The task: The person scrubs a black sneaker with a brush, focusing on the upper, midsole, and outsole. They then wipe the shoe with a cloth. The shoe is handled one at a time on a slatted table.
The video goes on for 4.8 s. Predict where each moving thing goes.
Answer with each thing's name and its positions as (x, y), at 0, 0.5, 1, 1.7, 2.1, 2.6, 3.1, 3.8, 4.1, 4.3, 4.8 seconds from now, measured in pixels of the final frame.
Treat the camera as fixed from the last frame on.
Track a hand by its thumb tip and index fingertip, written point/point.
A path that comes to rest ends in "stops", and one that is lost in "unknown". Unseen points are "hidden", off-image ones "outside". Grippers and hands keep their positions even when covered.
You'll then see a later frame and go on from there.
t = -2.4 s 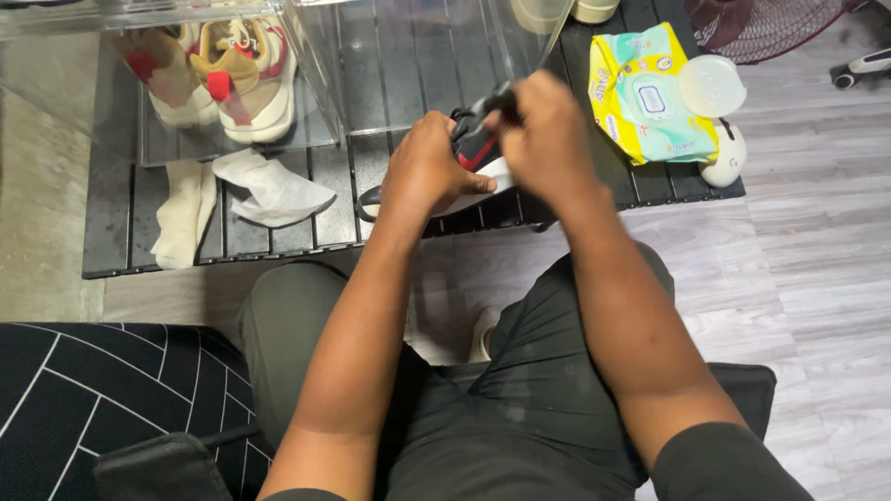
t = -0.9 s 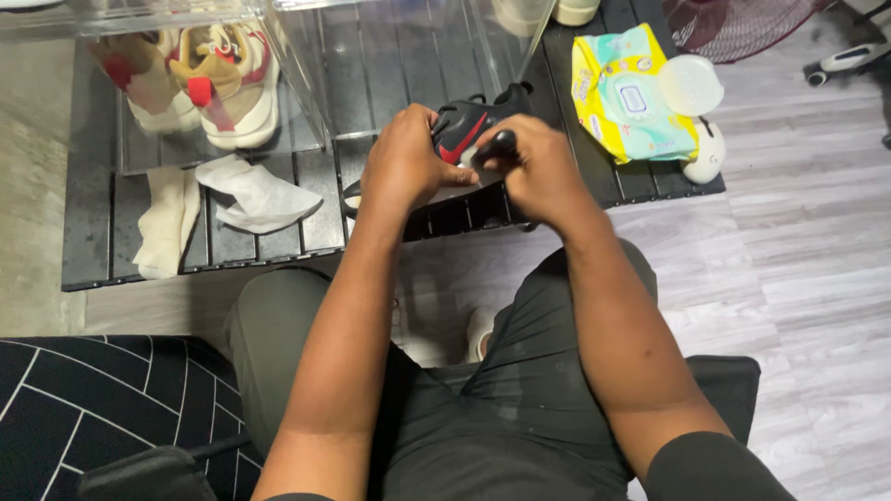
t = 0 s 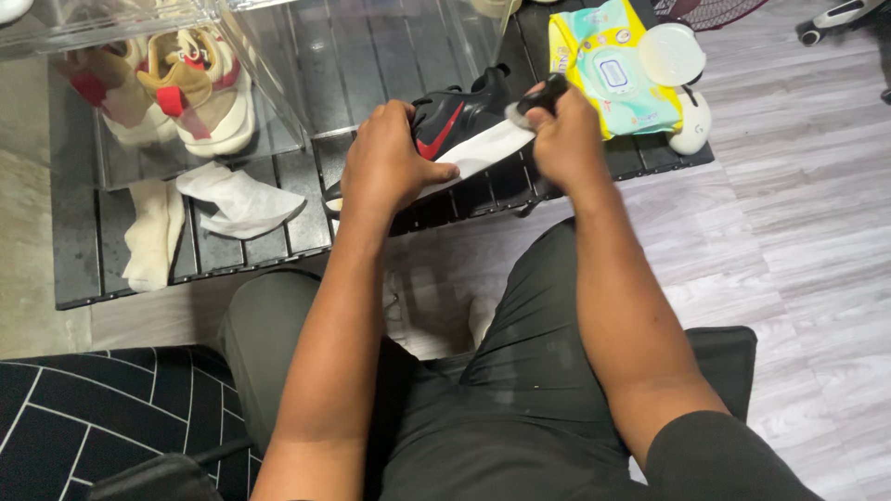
black sneaker with red swoosh: (443, 143) (442, 148) (436, 147) (432, 148) (429, 146) (429, 141) (427, 145) (430, 141) (427, 142) (430, 140) (423, 132)
black-handled scrub brush: (537, 100) (490, 112) (462, 100) (439, 94) (469, 76) (442, 148) (506, 102) (530, 112) (500, 133) (516, 127) (446, 158)
left hand: (453, 173)/(409, 117) (451, 179)/(408, 118) (451, 178)/(408, 116) (450, 176)/(407, 114) (452, 177)/(406, 114) (452, 171)/(403, 113) (450, 173)/(402, 110) (453, 166)/(406, 112) (442, 150)/(409, 118) (418, 184)/(397, 126) (411, 192)/(381, 148)
right hand: (526, 113)/(532, 96) (488, 119)/(499, 104) (462, 110)/(474, 94) (441, 109)/(454, 102) (459, 99)/(464, 89) (456, 153)/(441, 132) (516, 116)/(498, 95) (528, 133)/(516, 110) (511, 144)/(494, 129) (519, 137)/(507, 124) (442, 169)/(454, 143)

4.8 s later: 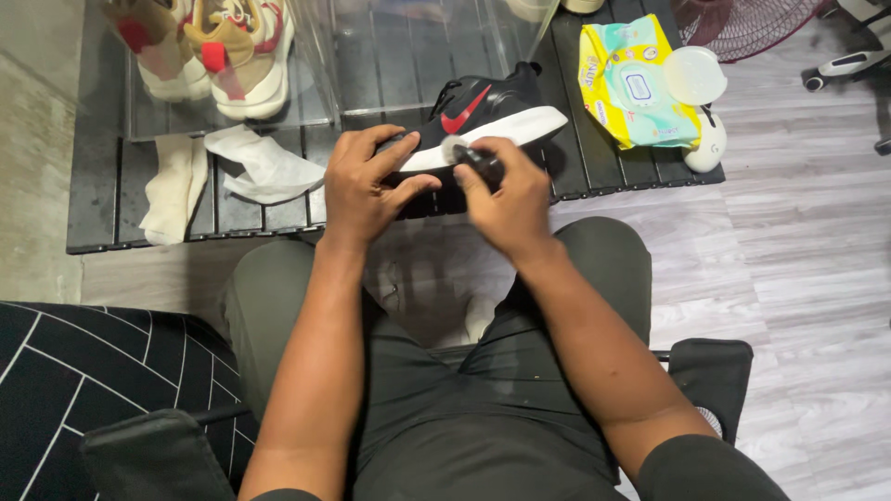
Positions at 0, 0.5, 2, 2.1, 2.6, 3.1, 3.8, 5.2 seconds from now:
black-handled scrub brush: (473, 157) (491, 140) (443, 124) (483, 129) (457, 126) (446, 111) (403, 123) (507, 133)
left hand: (436, 185)/(413, 138) (438, 180)/(416, 138) (437, 175)/(367, 103) (438, 182)/(364, 99) (431, 180)/(356, 99) (431, 180)/(375, 108) (425, 170)/(371, 105) (431, 178)/(440, 152)
right hand: (468, 167)/(483, 143) (490, 150)/(498, 131) (449, 140)/(445, 116) (474, 136)/(476, 113) (466, 132)/(458, 108) (451, 120)/(453, 102) (408, 144)/(410, 126) (525, 146)/(509, 122)

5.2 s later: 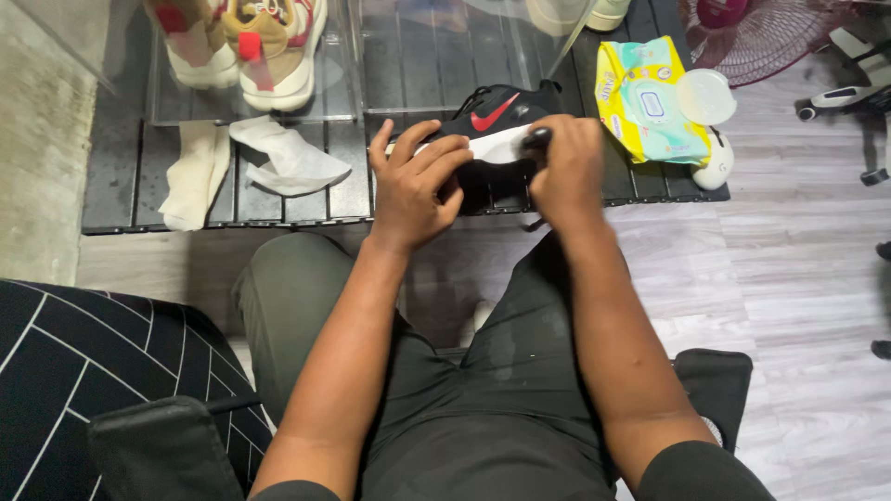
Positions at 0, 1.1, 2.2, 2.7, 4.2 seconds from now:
black sneaker with red swoosh: (487, 134) (496, 138) (489, 138) (487, 142) (446, 155)
black-handled scrub brush: (530, 141) (572, 84) (556, 74) (535, 126) (493, 160)
left hand: (455, 181)/(467, 156) (485, 172)/(467, 172) (489, 173)/(471, 183) (488, 174)/(471, 180) (444, 200)/(424, 169)
right hand: (547, 154)/(535, 130) (557, 85)/(577, 69) (541, 84)/(557, 76) (532, 140)/(540, 120) (490, 167)/(498, 144)

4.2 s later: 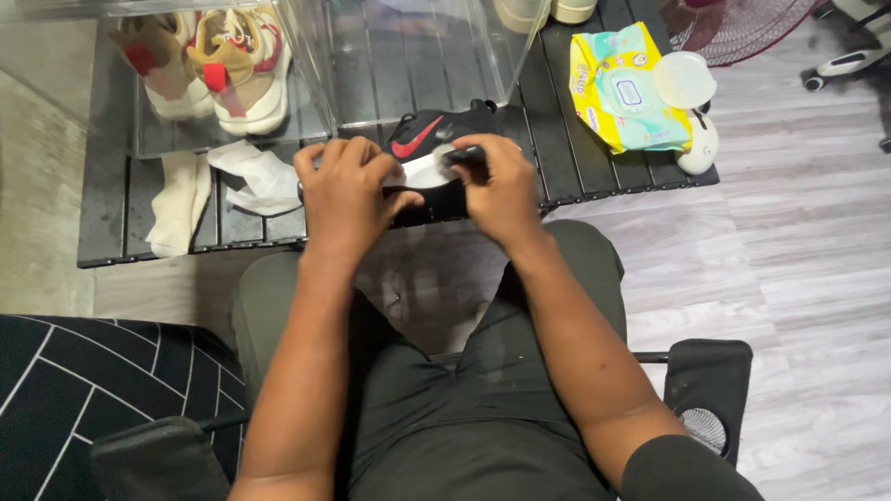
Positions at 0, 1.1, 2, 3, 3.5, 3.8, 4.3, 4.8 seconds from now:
black sneaker with red swoosh: (412, 159) (406, 176) (417, 175) stops
black-handled scrub brush: (459, 159) (473, 173) (504, 115) (495, 121) (514, 142) (483, 151) (512, 120) (502, 98)
left hand: (416, 203)/(391, 174) (448, 160)/(436, 110) (449, 172)/(436, 127) (450, 174)/(440, 126) (448, 178)/(452, 118) (452, 187)/(447, 118) (454, 189)/(453, 122) (456, 191)/(440, 113)
right hand: (459, 166)/(462, 143) (473, 184)/(485, 168) (490, 119)/(501, 108) (488, 129)/(500, 112) (503, 153)/(505, 131) (483, 159)/(486, 139) (500, 127)/(510, 109) (489, 106)/(501, 89)

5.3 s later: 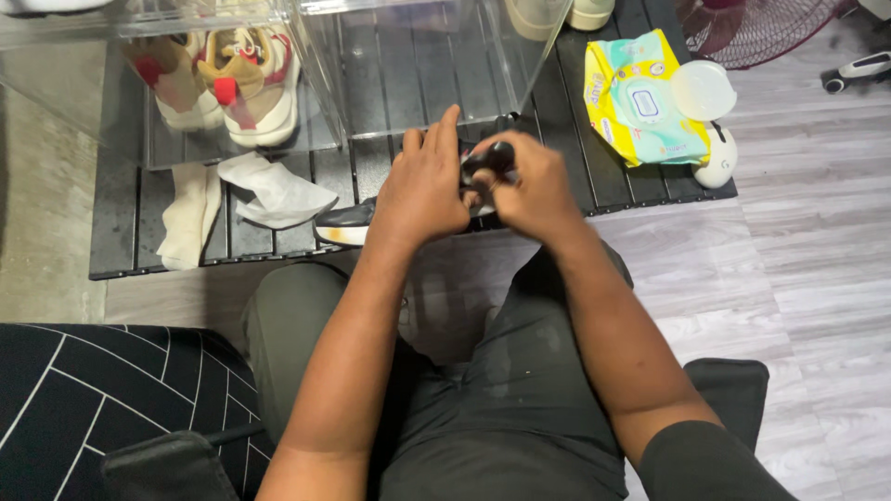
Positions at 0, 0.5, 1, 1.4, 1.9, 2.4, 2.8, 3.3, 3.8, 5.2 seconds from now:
black-handled scrub brush: (489, 160) (531, 139) (486, 178) (540, 154) (555, 149) (528, 138) (511, 144) (546, 156) (498, 185) (469, 148)
left hand: (476, 201)/(448, 107) (477, 199)/(452, 105) (468, 189)/(455, 107) (472, 198)/(484, 136) (475, 196)/(485, 133) (473, 197)/(481, 131) (475, 195)/(469, 124) (474, 193)/(486, 130) (474, 189)/(485, 128) (472, 197)/(438, 94)
right hand: (485, 176)/(487, 155) (518, 146)/(520, 127) (496, 187)/(489, 173) (530, 162)/(536, 146) (543, 161)/(552, 140) (524, 150)/(530, 129) (505, 157)/(512, 139) (541, 166)/(540, 147) (510, 197)/(505, 180) (457, 173)/(471, 154)

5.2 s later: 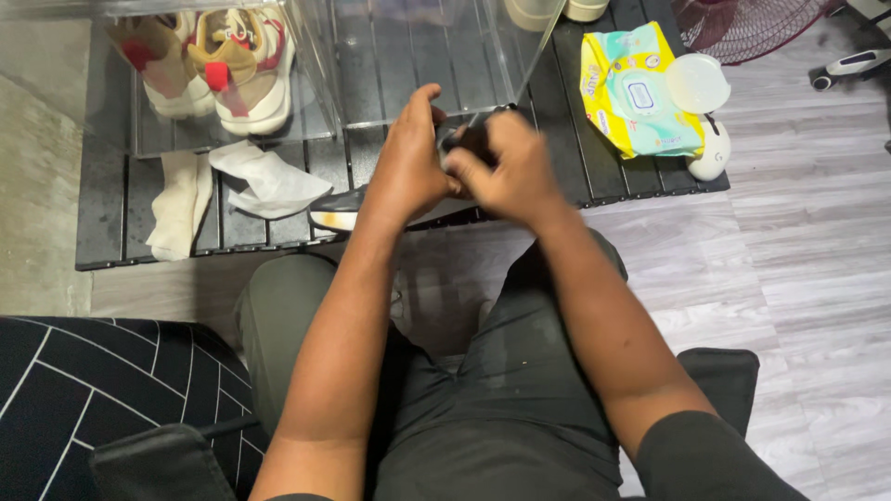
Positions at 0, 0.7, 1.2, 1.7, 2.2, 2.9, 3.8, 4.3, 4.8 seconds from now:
black sneaker with red swoosh: (429, 173) (426, 163) (426, 159) (427, 162) (428, 162) (429, 163) (465, 133) (455, 126) (454, 127)
black-handled scrub brush: (465, 138) (457, 143) (465, 113) (433, 147) (519, 120) (530, 123) (598, 131) (527, 111) (501, 98)
left hand: (467, 188)/(434, 83) (407, 127)/(379, 68) (403, 117)/(384, 65) (398, 110)/(384, 76) (417, 114)/(421, 76) (472, 159)/(468, 108) (510, 184)/(515, 40) (492, 196)/(460, 46) (490, 195)/(465, 40)
right hand: (453, 163)/(467, 144) (450, 160)/(466, 145) (451, 124)/(472, 123) (436, 167)/(450, 156) (511, 130)/(515, 110) (523, 130)/(532, 114) (578, 133)/(577, 132) (539, 133)/(528, 108) (511, 107)/(500, 85)

